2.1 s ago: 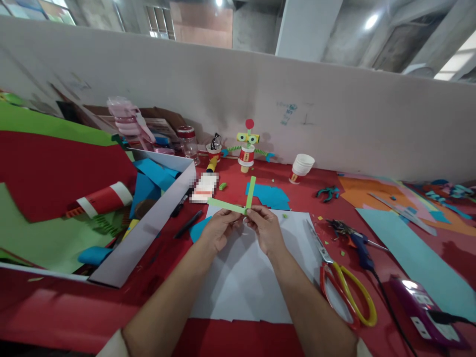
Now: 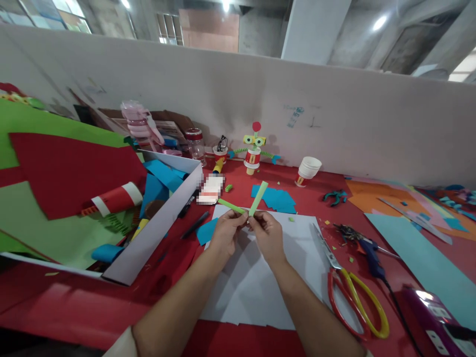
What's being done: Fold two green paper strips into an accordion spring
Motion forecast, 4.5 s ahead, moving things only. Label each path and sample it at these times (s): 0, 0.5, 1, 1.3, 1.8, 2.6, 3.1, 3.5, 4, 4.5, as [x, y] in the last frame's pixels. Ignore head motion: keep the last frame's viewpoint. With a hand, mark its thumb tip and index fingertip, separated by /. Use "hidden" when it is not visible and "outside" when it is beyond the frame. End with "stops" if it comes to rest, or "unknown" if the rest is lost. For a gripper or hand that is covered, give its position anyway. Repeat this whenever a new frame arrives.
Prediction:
interfolded green paper strips: [249, 213] [253, 213] [254, 219] [255, 220] [257, 216] [258, 216] [258, 217] [254, 217] [255, 217] [251, 215]
left hand: [251, 214]/[246, 215] [254, 213]/[253, 211] [256, 218]/[250, 216] [258, 218]/[251, 216] [257, 217]/[252, 217] [259, 218]/[252, 217] [260, 219]/[257, 221] [256, 217]/[250, 219] [257, 217]/[252, 219] [254, 216]/[248, 214]
right hand: [250, 218]/[249, 216] [254, 214]/[253, 216] [254, 226]/[251, 224] [257, 225]/[252, 223] [258, 224]/[255, 219] [259, 221]/[256, 217] [261, 216]/[257, 221] [253, 223]/[253, 219] stops

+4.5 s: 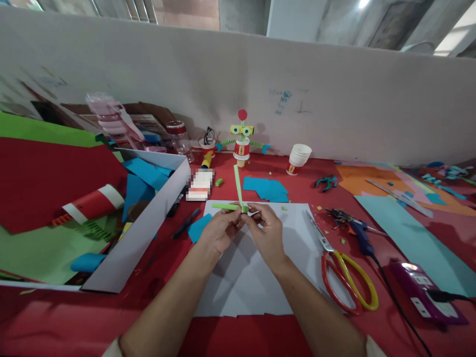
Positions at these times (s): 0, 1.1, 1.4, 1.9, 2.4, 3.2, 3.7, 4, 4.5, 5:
left hand: [245, 208]/[239, 207] [250, 213]/[247, 206] [249, 212]/[245, 211] [249, 212]/[244, 208] [248, 209]/[243, 205] [251, 212]/[251, 209] [251, 211]/[248, 213] [249, 209]/[245, 209] [248, 206]/[248, 209] [252, 215]/[250, 210]
right hand: [246, 215]/[247, 206] [254, 208]/[251, 208] [252, 209]/[250, 209] stops

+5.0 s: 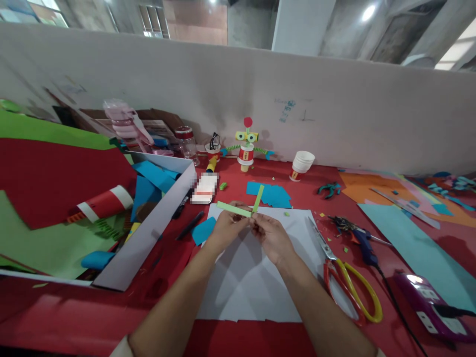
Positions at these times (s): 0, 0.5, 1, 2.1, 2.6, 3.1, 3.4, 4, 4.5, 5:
left hand: [256, 220]/[254, 215] [252, 218]/[253, 217] [253, 222]/[256, 220] [256, 220]/[259, 213] [253, 210]/[255, 216] [250, 210]/[249, 215] [249, 210]/[246, 214] [252, 211]/[247, 213] stops

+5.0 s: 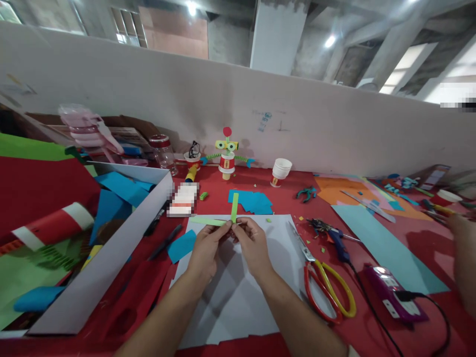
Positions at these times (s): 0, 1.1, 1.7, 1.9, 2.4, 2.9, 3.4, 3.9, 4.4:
right hand: [234, 225]/[234, 224] [231, 232]/[232, 220] [238, 223]/[237, 225] [237, 224]/[236, 226] [235, 227]/[229, 225] [238, 220]/[235, 225] [242, 218]/[238, 228] [235, 224]/[233, 225] [235, 226]/[235, 229]

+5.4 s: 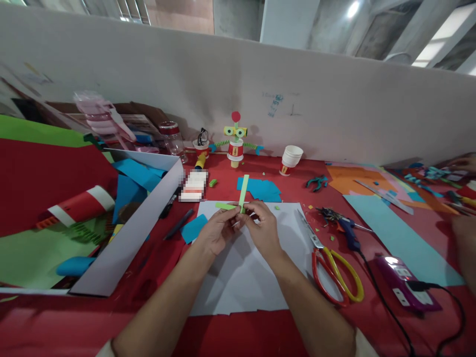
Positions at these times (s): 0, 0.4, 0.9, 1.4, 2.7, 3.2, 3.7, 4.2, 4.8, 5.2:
right hand: [241, 214]/[239, 209] [243, 213]/[239, 208] [235, 219]/[233, 214] [239, 219]/[239, 220] [244, 208]/[244, 210] stops

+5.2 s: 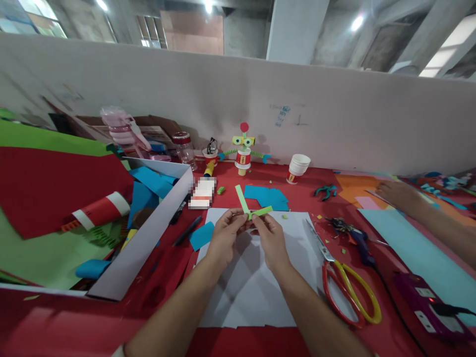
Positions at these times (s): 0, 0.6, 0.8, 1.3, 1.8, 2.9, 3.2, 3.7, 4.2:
left hand: [249, 215]/[245, 213] [251, 218]/[249, 214] [254, 220]/[252, 216] [256, 224]/[253, 215] [249, 216]/[244, 216] stops
right hand: [253, 215]/[250, 217] [254, 219]/[251, 221] [254, 219]/[252, 220] [255, 221]/[253, 225] [248, 222]/[247, 213] stops

